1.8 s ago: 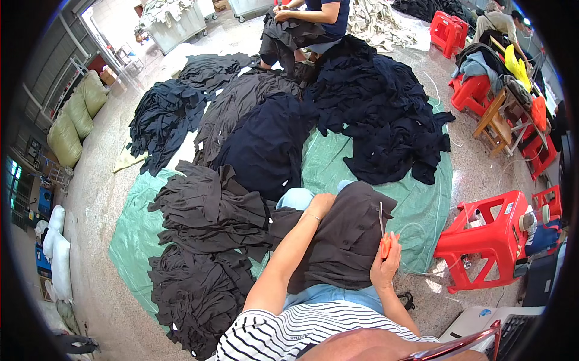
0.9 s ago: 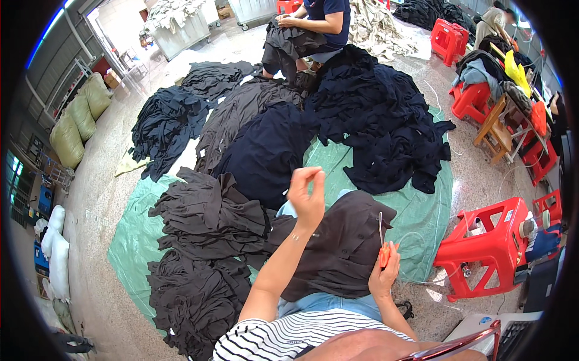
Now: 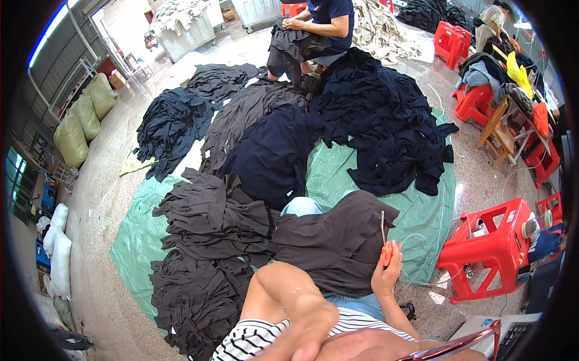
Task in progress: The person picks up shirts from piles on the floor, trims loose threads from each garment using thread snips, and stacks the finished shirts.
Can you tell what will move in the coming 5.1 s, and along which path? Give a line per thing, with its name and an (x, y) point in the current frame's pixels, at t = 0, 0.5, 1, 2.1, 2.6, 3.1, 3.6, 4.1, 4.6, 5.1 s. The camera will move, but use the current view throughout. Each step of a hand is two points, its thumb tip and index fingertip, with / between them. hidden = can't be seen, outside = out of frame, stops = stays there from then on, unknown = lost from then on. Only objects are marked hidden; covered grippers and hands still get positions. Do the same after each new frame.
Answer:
orange thread snips: (386, 250) (386, 252) (386, 252) (389, 250) (402, 272) (389, 277) (390, 283) (377, 290) (383, 295) (374, 302)
dark gray buttoned shirt: (338, 244) (338, 244) (338, 244) (338, 244) (351, 251) (353, 252) (349, 252) (347, 242) stops
left hand: (296, 355)/(305, 357) (332, 187)/(328, 176) (331, 209)/(330, 205) (324, 178)/(327, 175) (352, 241)/(360, 231) (362, 232)/(366, 227) (350, 232)/(355, 223) (349, 247)/(351, 242) (345, 253)/(351, 248) (346, 256)/(344, 256)
right hand: (383, 256)/(395, 241) (383, 258)/(395, 244) (383, 257)/(397, 243) (385, 256)/(398, 242) (396, 282)/(405, 270) (385, 287)/(395, 278) (385, 290)/(396, 284) (375, 298)/(385, 290) (380, 303)/(390, 295) (371, 311)/(382, 305)

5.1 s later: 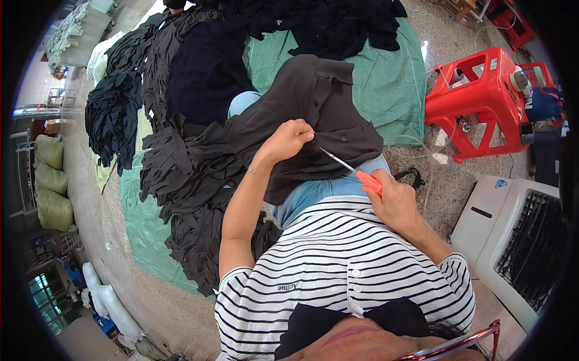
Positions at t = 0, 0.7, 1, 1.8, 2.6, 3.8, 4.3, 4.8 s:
orange thread snips: (364, 178) (388, 183) (385, 183) (390, 134) (400, 130) (357, 124) (344, 135) (346, 123)
dark gray buttoned shirt: (300, 122) (300, 119) (300, 120) (299, 144) (198, 135) hidden hidden hidden
left hand: (312, 136)/(310, 137) (339, 132)/(335, 143) (340, 134)/(338, 143) (368, 169)/(369, 128) (162, 142)/(168, 124) (262, 156)/(263, 150) (92, 277)/(437, 287) (192, 318)/(378, 358)
right hand: (366, 189)/(375, 178) (387, 192)/(396, 184) (384, 193)/(394, 184) (383, 142)/(393, 125) (393, 133)/(400, 121) (355, 128)/(361, 107) (343, 138)/(345, 116) (354, 132)/(356, 110)

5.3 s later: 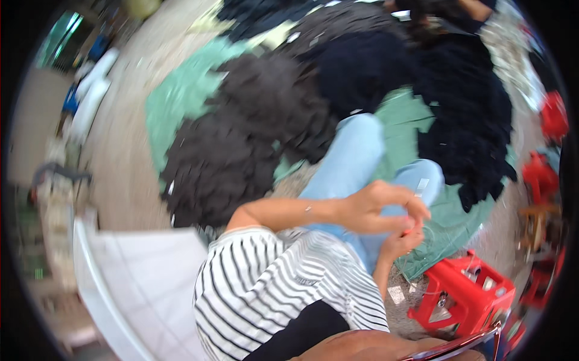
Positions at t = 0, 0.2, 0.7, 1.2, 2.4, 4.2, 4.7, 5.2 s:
orange thread snips: (410, 223) (423, 222) (443, 236) (462, 256) (457, 251) (452, 248) (440, 234) (462, 300)
bunch of dark gray shirts: hidden hidden (221, 172) (227, 165) (205, 166) (197, 173) (146, 158) (367, 183)
left hand: (397, 224)/(412, 216) (315, 189)/(317, 178) (254, 200)/(249, 177) (249, 173)/(248, 162) (175, 148)/(176, 146) (180, 179)/(174, 174) (114, 156)/(107, 150) (421, 250)/(441, 218)
right hand: (404, 222)/(420, 215) (417, 221)/(431, 215) (436, 234)/(447, 231) (452, 253)/(465, 253) (449, 245)/(462, 246) (445, 243)/(456, 241) (434, 230)/(445, 229) (461, 289)/(464, 292)

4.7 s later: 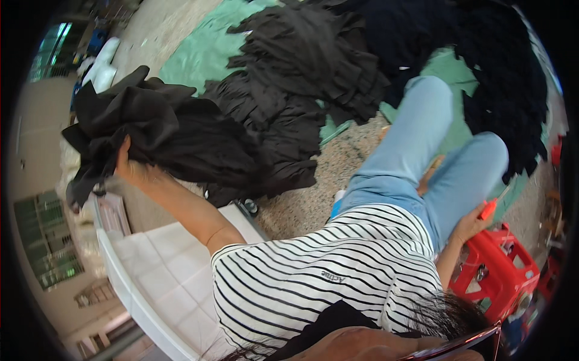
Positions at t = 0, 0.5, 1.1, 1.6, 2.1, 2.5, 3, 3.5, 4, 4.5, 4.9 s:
orange thread snips: (489, 208) (499, 279) (475, 139) (489, 159) (489, 167) (476, 183) (476, 167) (473, 160) (478, 159) (472, 152) (471, 148)
bunch of dark gray shirts: (167, 131) (435, 150) (435, 169) (426, 160) (431, 158) (431, 158) (431, 158) (431, 158) (431, 158) (433, 147) (413, 137)
left hand: (127, 138)/(116, 133) (477, 226)/(498, 195) (432, 131)/(426, 123) (371, 102)/(360, 100) (438, 106)/(438, 97) (446, 127)/(448, 118) (441, 130)/(444, 117) (420, 122)/(420, 109) (429, 131)/(431, 121) (409, 137)/(396, 122) (363, 80)/(362, 67)
right hand: (484, 204)/(493, 204) (500, 268)/(501, 271) (473, 154)/(487, 138) (483, 170)/(498, 161) (483, 177)/(499, 171) (471, 186)/(487, 184) (472, 175)/(488, 168) (468, 170)/(487, 162) (472, 167)/(488, 159) (467, 161)/(483, 152) (467, 157)/(482, 147)

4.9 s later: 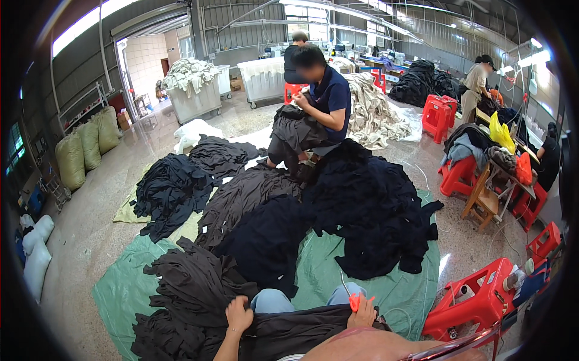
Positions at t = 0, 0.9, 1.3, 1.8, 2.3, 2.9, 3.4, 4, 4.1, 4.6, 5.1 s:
bunch of dark gray shirts: (299, 330) (316, 337) stops
left hand: (248, 309)/(244, 300) (315, 300)/(314, 292) stops

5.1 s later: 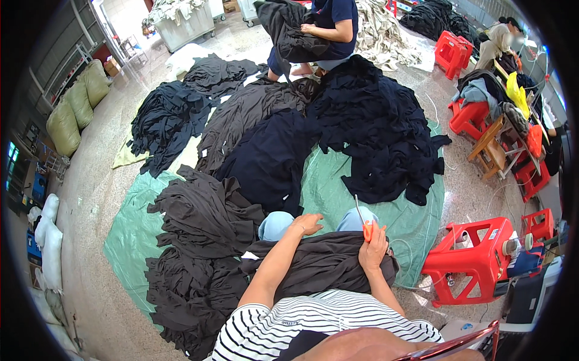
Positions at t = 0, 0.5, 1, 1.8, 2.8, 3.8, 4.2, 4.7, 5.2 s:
orange thread snips: (366, 229) (366, 229) (366, 229) (399, 223) (407, 221) (413, 215) (403, 219) (384, 219) (451, 208)
bunch of dark gray shirts: hidden hidden hidden (209, 293) (194, 283) (200, 280) (178, 280) (149, 279) (306, 277)
left hand: (322, 227)/(321, 218) (321, 227)/(321, 218) (322, 221)/(322, 205) (253, 285)/(247, 284) (178, 276)/(171, 275) (217, 275)/(220, 268) (158, 288)/(160, 285) (104, 278)/(117, 254) (329, 271)/(318, 249)
right hand: (368, 236)/(376, 220) (368, 236)/(375, 220) (369, 236)/(376, 220) (394, 229)/(399, 216) (402, 226)/(409, 214) (408, 221)/(413, 208) (400, 225)/(405, 213) (380, 224)/(385, 210) (438, 212)/(448, 204)

